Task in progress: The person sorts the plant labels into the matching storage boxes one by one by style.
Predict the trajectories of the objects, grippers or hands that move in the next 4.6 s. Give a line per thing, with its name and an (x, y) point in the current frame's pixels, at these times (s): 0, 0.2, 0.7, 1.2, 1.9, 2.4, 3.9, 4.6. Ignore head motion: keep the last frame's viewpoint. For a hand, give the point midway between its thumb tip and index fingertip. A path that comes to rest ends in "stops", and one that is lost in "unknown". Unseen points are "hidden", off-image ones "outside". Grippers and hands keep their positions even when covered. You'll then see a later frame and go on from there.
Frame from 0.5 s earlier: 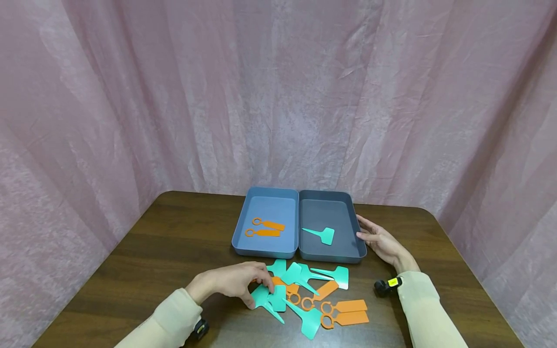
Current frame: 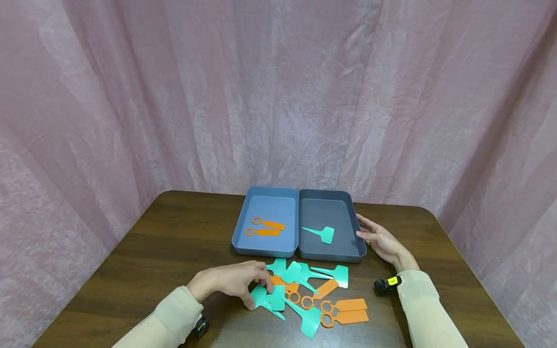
green T-shaped plant label: (261, 298) (260, 298) (259, 297) (256, 299) (256, 285) (265, 271) (315, 222) (325, 218)
left hand: (260, 301) (259, 301) (258, 301) (257, 298) (256, 289) (270, 269) (317, 221) (327, 216)

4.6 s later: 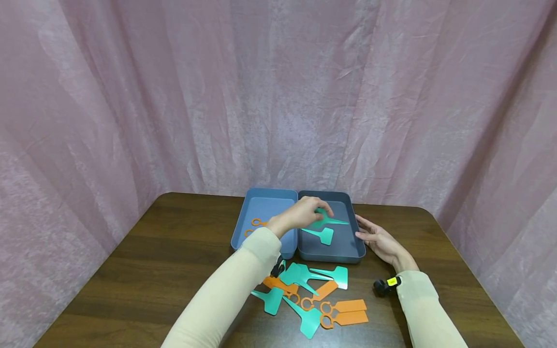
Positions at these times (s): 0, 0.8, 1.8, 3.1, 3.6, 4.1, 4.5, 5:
green T-shaped plant label: (324, 219) (324, 226) (314, 246) stops
left hand: (326, 217) (326, 222) (310, 228) (264, 247) (250, 262) (247, 277) (245, 281) (244, 280)

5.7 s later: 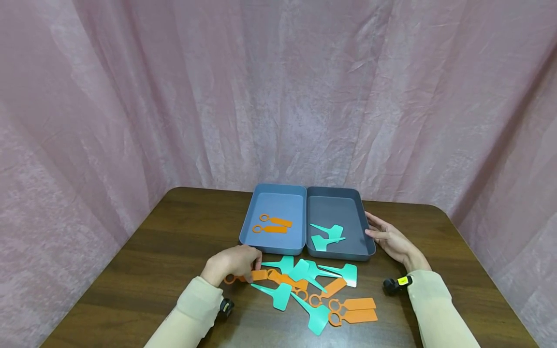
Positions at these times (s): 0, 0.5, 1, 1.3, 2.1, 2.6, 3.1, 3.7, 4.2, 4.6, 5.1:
orange ring-ended plant label: (248, 276) (251, 268) (266, 250) (268, 245) (271, 212) (274, 202) (280, 202) (279, 214) stops
left hand: (251, 277) (258, 270) (270, 249) (271, 244) (273, 211) (276, 199) (281, 197) (276, 200) (275, 210) (277, 224) (281, 249)

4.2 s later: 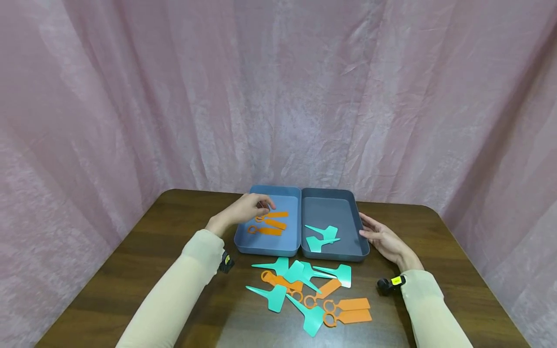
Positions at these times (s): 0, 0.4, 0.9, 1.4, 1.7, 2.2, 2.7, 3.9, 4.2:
green T-shaped plant label: (273, 297) (273, 297) (273, 297) (273, 297) (273, 297) (276, 298) (274, 298) (284, 268) (289, 266)
left hand: (270, 211) (272, 225) (276, 250) (279, 280) (278, 288) (277, 296) (274, 296) (286, 263) (291, 258)

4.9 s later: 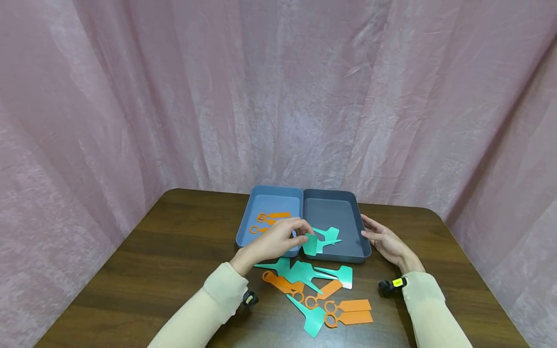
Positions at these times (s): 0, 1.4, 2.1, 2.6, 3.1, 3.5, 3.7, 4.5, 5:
green T-shaped plant label: (307, 244) (333, 224) (338, 228) (334, 241) stops
left hand: (308, 237) (332, 215) (339, 220) (337, 219) (329, 230) (315, 238) (309, 242) (297, 252) (297, 260)

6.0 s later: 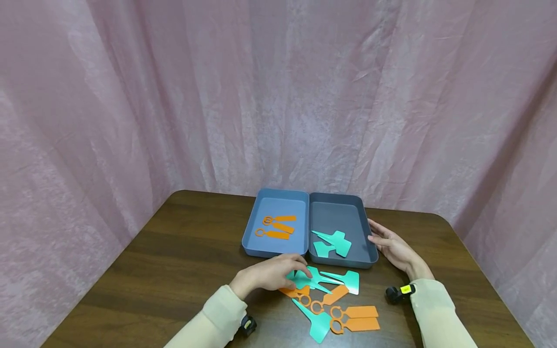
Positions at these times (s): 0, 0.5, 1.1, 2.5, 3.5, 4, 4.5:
green T-shaped plant label: (304, 280) (302, 285) (306, 282) (303, 261) (320, 224) (330, 216) (334, 213)
left hand: (301, 282) (298, 284) (305, 275) (304, 253) (319, 214) (328, 205) (335, 203)

